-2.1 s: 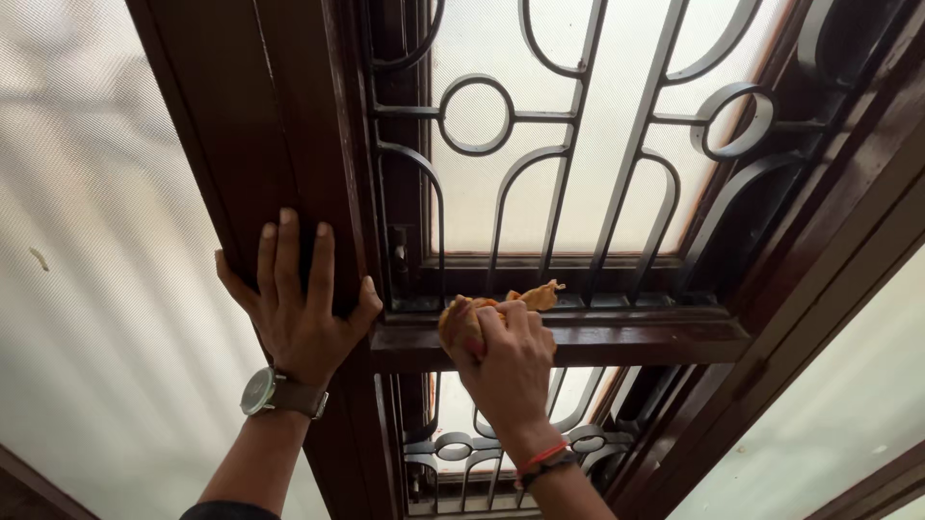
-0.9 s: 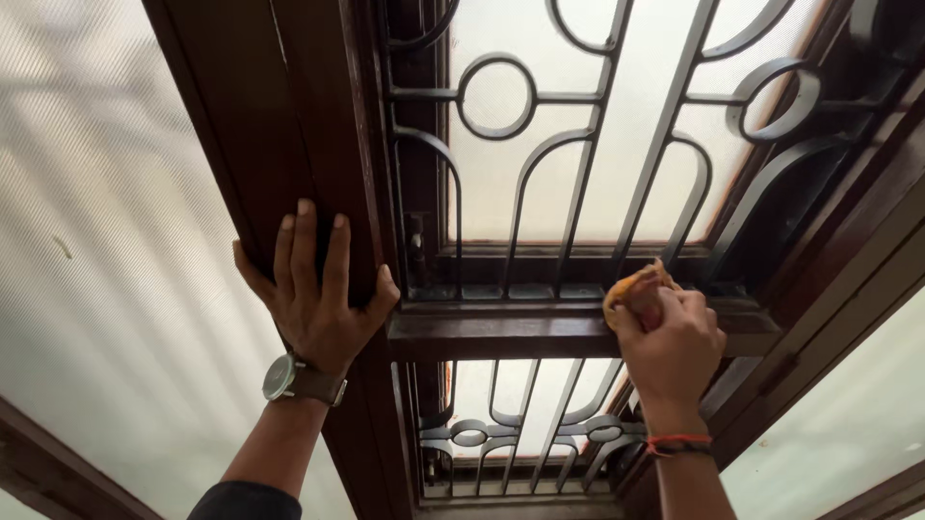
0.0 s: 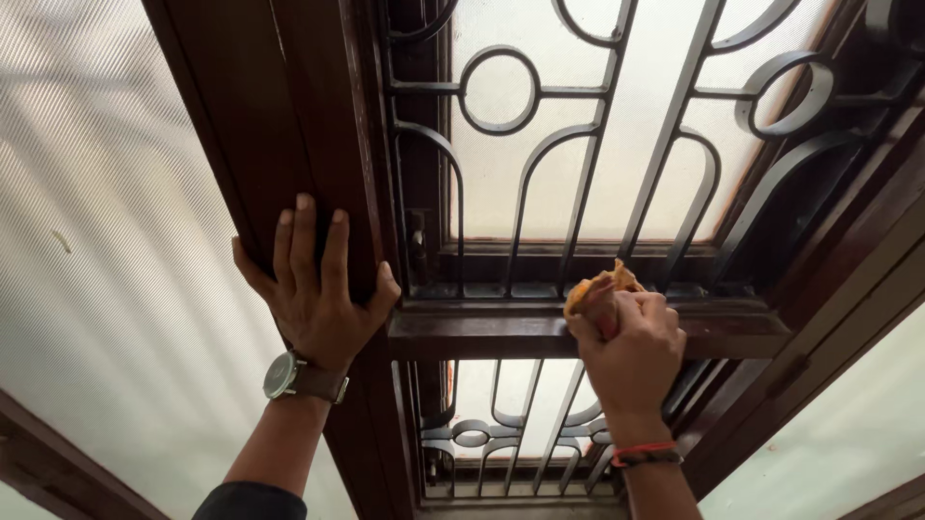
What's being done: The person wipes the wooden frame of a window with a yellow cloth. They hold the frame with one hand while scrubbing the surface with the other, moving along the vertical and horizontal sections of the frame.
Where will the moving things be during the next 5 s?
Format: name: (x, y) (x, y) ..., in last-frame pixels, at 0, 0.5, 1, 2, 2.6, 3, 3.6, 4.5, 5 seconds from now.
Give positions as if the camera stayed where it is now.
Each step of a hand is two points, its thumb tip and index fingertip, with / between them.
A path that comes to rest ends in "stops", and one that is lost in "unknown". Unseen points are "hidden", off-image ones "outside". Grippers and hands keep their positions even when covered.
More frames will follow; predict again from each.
yellow cloth: (600, 296) (477, 305) (631, 294) (533, 300) (575, 307) (602, 299) (635, 310) (575, 305) (553, 302)
right hand: (562, 320)/(601, 308) (458, 324)/(483, 318) (590, 317)/(632, 308) (506, 320)/(537, 313) (547, 334)/(586, 318) (568, 314)/(602, 307) (598, 331)/(634, 316) (544, 328)/(582, 329) (515, 322)/(558, 321)

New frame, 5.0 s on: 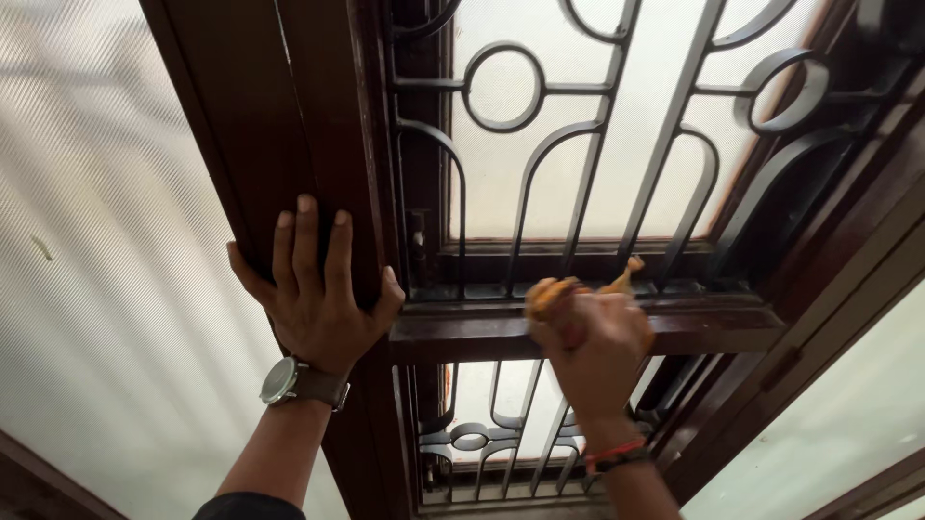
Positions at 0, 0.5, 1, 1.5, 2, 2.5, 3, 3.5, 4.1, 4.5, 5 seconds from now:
yellow cloth: (564, 302) (552, 302) (492, 303) (617, 300) (448, 316) (644, 296) (450, 318) (629, 300) (535, 307) (584, 302) (550, 311)
right hand: (526, 322)/(569, 320) (519, 328)/(554, 325) (466, 323)/(497, 315) (579, 317)/(606, 312) (440, 339)/(461, 317) (605, 314)/(635, 314) (433, 340)/(455, 323) (589, 323)/(616, 319) (519, 334)/(543, 322) (545, 325)/(585, 320) (535, 337)/(563, 322)

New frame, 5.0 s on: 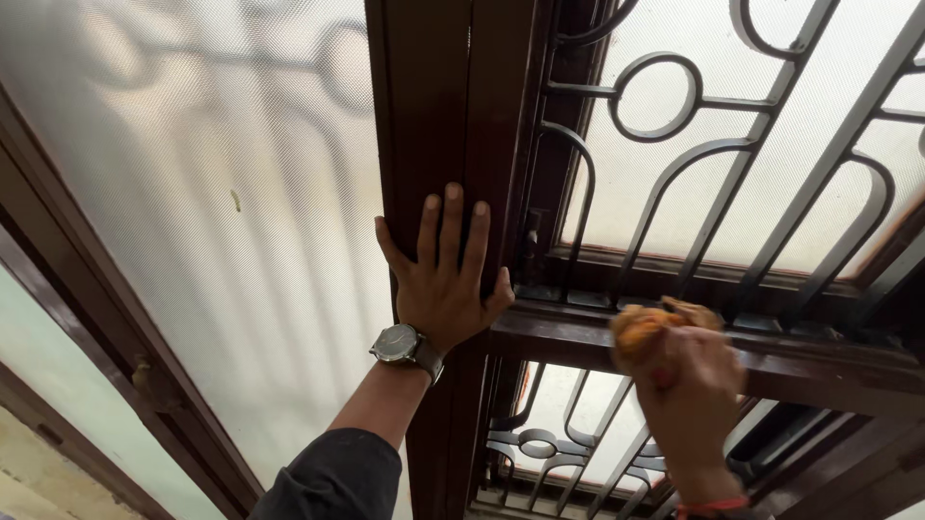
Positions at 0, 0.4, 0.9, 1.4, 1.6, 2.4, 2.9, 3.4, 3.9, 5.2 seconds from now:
yellow cloth: (652, 328) (653, 325) (594, 327) (604, 329) (538, 322) (696, 336) (571, 331) (684, 322) (723, 345) (595, 332)
left hand: (503, 266)/(482, 206) (503, 264)/(483, 204) (499, 268)/(476, 206) (496, 264)/(471, 203) (489, 261)/(463, 201) (504, 267)/(483, 205) (513, 275)/(497, 212) (509, 271)/(493, 210) stops
right hand: (631, 352)/(665, 341) (616, 340)/(657, 333) (572, 343)/(601, 331) (589, 333)/(620, 326) (515, 333)/(545, 301) (664, 338)/(705, 347) (577, 340)/(594, 327) (653, 329)/(688, 350) (712, 355)/(746, 357) (594, 343)/(617, 332)

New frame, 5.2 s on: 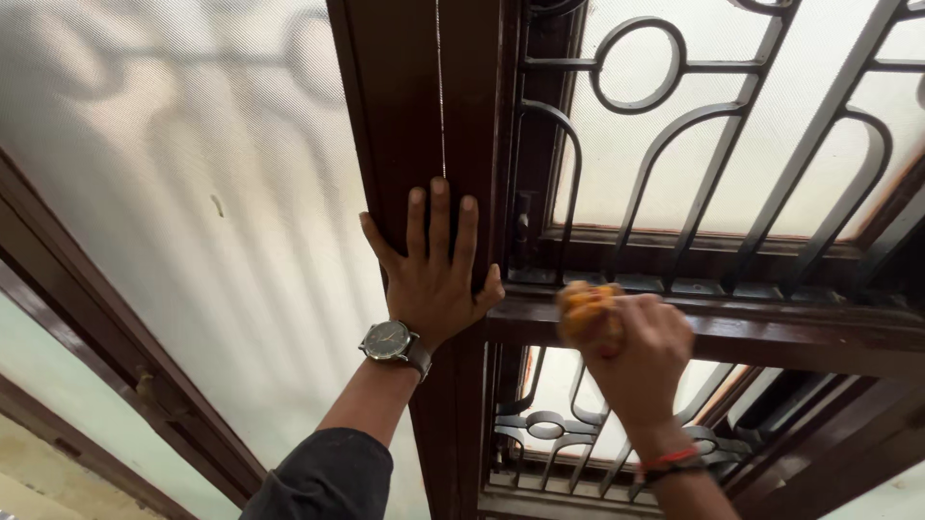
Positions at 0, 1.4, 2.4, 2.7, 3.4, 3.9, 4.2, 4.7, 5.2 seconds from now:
yellow cloth: (590, 312) (740, 312) (629, 304) (620, 320) (565, 312) (728, 316) (558, 306) (714, 317) (731, 312)
right hand: (589, 323)/(612, 311) (704, 311)/(748, 329) (621, 314)/(651, 326) (620, 329)/(644, 323) (564, 324)/(591, 311) (682, 319)/(735, 328) (561, 313)/(582, 309) (707, 329)/(742, 324) (708, 322)/(748, 330)

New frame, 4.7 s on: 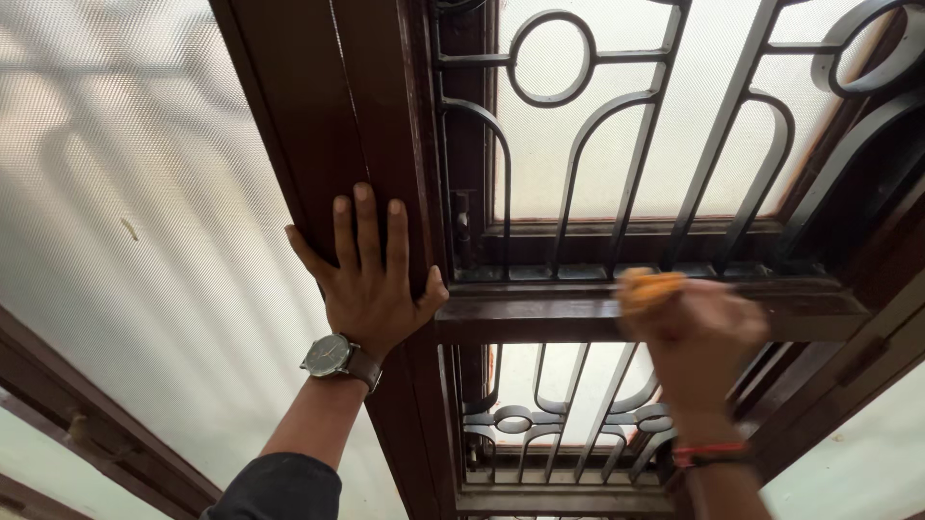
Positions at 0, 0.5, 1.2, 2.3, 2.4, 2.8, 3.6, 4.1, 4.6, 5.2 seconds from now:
yellow cloth: (650, 295) (664, 289) (653, 295) (463, 313) (504, 307) (764, 301) (483, 326) (471, 350) (487, 341) (500, 340)
right hand: (645, 307)/(675, 299) (644, 300)/(680, 305) (633, 310)/(674, 313) (464, 324)/(482, 295) (502, 320)/(525, 296) (725, 311)/(775, 306) (461, 363)/(468, 313) (457, 373)/(447, 342) (468, 370)/(465, 334) (475, 362)/(491, 330)

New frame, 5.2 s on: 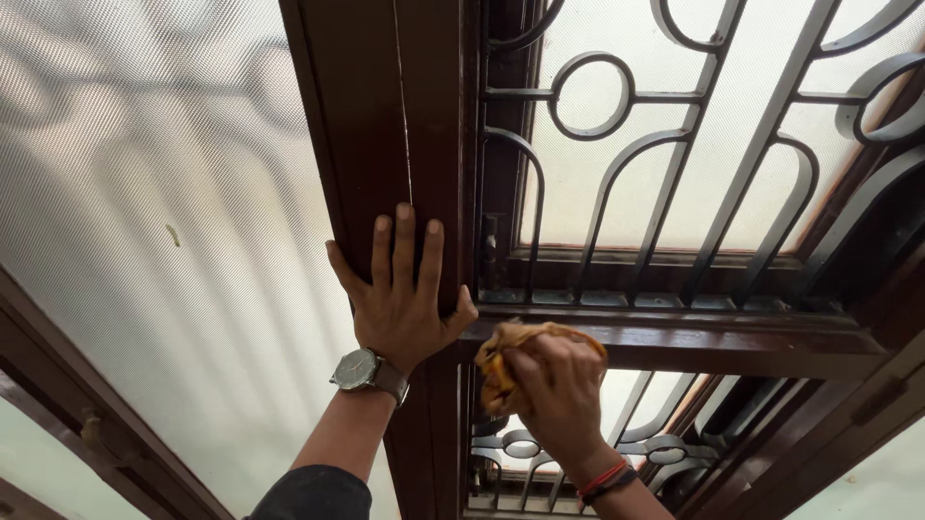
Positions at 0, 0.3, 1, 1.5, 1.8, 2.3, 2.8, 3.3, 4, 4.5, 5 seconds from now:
yellow cloth: (520, 361) (545, 352) (596, 360) (552, 376) (568, 378) (580, 384) (587, 383) (643, 377) (625, 383) (611, 386) (616, 385)
right hand: (495, 382)/(513, 351) (519, 371)/(542, 345) (584, 367)/(602, 350) (553, 382)/(571, 364) (573, 380)/(596, 359) (580, 391)/(610, 363) (584, 393)/(614, 367) (615, 376)/(644, 360) (621, 382)/(654, 364) (609, 390)/(642, 363) (615, 391)/(650, 362)

